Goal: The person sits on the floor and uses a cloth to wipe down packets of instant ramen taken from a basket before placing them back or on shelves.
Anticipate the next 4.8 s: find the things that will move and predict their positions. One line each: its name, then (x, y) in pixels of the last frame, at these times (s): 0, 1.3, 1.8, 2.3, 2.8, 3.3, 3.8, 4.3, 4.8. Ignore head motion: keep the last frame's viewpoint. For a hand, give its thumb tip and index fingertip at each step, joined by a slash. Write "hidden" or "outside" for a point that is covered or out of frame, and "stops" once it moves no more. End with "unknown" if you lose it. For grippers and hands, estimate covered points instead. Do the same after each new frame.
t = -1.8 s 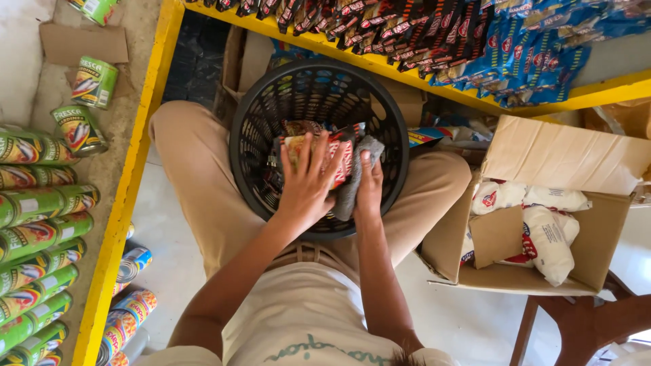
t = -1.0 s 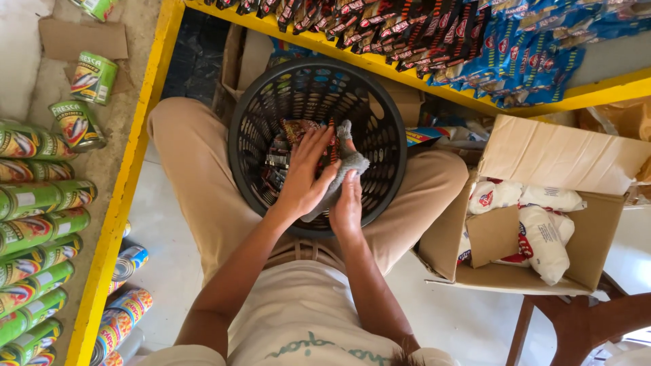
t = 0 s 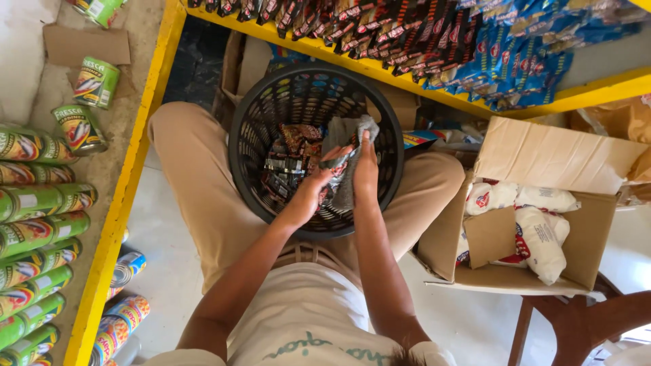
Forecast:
gray cloth: (346, 147) (346, 148) (349, 167) (341, 168) (344, 170) (357, 164) (345, 173) (362, 165) (359, 171)
black and red Nissin ramen packet: (336, 165) (336, 179) (306, 157) (319, 159) (326, 165) (325, 160) (312, 149) (323, 150) (306, 142)
left hand: (330, 171)/(346, 150) (338, 186)/(350, 165) (309, 151)/(313, 124) (312, 160)/(321, 133) (319, 179)/(322, 162) (333, 180)/(329, 168) (298, 154)/(300, 144) (304, 153)/(320, 142) (280, 148)/(297, 134)
right hand: (369, 136)/(362, 134) (369, 132)/(366, 136) (383, 155)/(361, 142) (355, 155)/(341, 143) (357, 154)/(334, 156) (373, 150)/(360, 145) (361, 164)/(361, 153) (381, 149)/(359, 147) (378, 163)/(355, 144)

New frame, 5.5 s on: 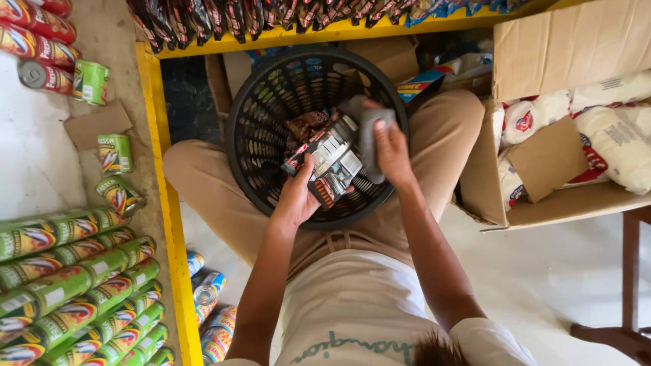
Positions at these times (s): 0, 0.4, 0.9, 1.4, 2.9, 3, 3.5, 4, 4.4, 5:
gray cloth: (368, 134) (323, 136) (343, 141) (364, 148) (341, 147) (345, 147) (370, 139) (361, 159) (377, 143) (356, 149)
black and red Nissin ramen packet: (328, 161) (301, 142) (311, 138) (332, 159) (315, 179) (318, 179) (325, 179) (318, 176) (329, 165) (330, 172)
left hand: (307, 156)/(329, 145) (315, 170)/(322, 153) (300, 162)/(324, 151) (315, 162)/(319, 144) (299, 176)/(308, 168) (297, 177)/(308, 169) (295, 179)/(307, 169) (278, 174)/(288, 167) (281, 164)/(272, 149) (330, 153)/(328, 144)
right hand: (378, 121)/(368, 106) (317, 172)/(318, 139) (331, 164)/(329, 138) (376, 127)/(359, 128) (348, 167)/(341, 143) (354, 165)/(349, 141) (380, 144)/(370, 132) (369, 149)/(357, 146) (372, 135)/(370, 133) (369, 150)/(357, 127)

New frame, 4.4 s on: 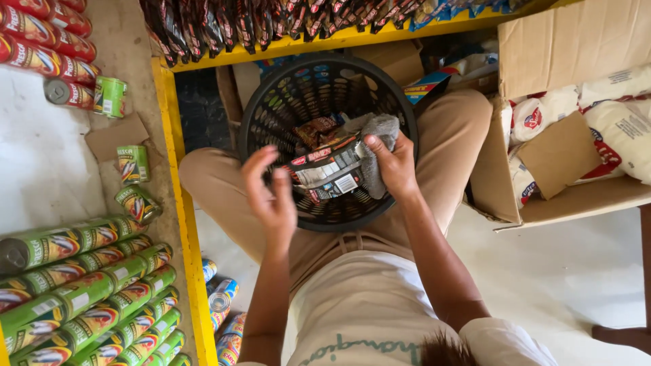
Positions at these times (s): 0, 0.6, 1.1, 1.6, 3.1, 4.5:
gray cloth: (375, 145) (354, 152) (345, 162) (345, 162) (346, 165) (338, 134)
black and red Nissin ramen packet: (329, 169) (328, 174) (324, 180) (324, 181) (322, 182) (309, 138)
left hand: (279, 168)/(270, 154) (327, 156)/(324, 147) (325, 165)/(322, 157) (327, 164)/(323, 158) (322, 171)/(319, 166) (303, 159)/(319, 146)
right hand: (370, 137)/(368, 136) (366, 152)/(354, 130) (345, 173)/(341, 143) (341, 170)/(338, 142) (351, 178)/(338, 149) (319, 172)/(317, 132)

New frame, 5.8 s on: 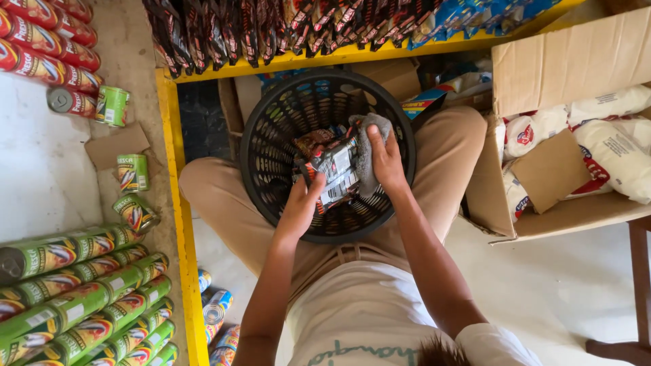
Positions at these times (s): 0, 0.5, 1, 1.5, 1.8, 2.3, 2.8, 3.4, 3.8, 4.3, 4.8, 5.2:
gray cloth: (370, 147) (334, 159) (347, 155) (365, 143) (368, 163) (387, 145) (386, 159) (435, 141) (340, 184) (337, 172) (350, 154) (352, 161)
black and red Nissin ramen packet: (334, 172) (302, 174) (311, 186) (329, 183) (332, 179) (349, 170) (357, 213) (325, 183) (324, 163) (321, 159) (336, 164) (322, 160)
left hand: (321, 176)/(329, 167) (321, 189)/(328, 177) (312, 186)/(320, 196) (317, 187)/(333, 167) (315, 186)/(331, 170) (317, 191)/(328, 178) (314, 182)/(356, 180) (307, 175)/(305, 159) (312, 166)/(316, 144) (311, 172)/(319, 145) (340, 187)/(333, 155) (315, 163)/(318, 140)
right hand: (375, 127)/(369, 119) (321, 197)/(316, 164) (351, 180)/(336, 157) (379, 133)/(361, 127) (383, 136)/(356, 129) (400, 126)/(386, 127) (408, 152)/(386, 140) (473, 140)/(462, 126) (361, 176)/(344, 150) (330, 169)/(338, 143) (348, 129)/(343, 128) (373, 136)/(352, 137)

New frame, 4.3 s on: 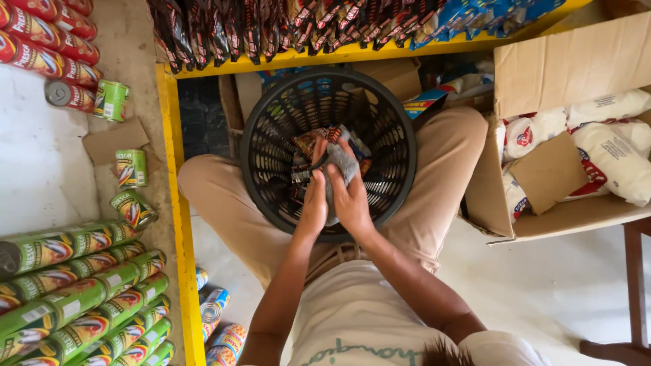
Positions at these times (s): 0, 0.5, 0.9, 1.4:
gray cloth: (340, 171) (353, 153) (355, 160) (356, 158)
black and red Nissin ramen packet: (323, 158) (339, 163) (325, 158) (345, 168)
left hand: (314, 171)/(322, 143) (343, 186)/(337, 154) (317, 162)/(321, 138) (347, 188)/(347, 154)
right hand: (332, 168)/(342, 142) (352, 128)/(347, 127) (377, 135)/(355, 135) (359, 140)/(351, 140)

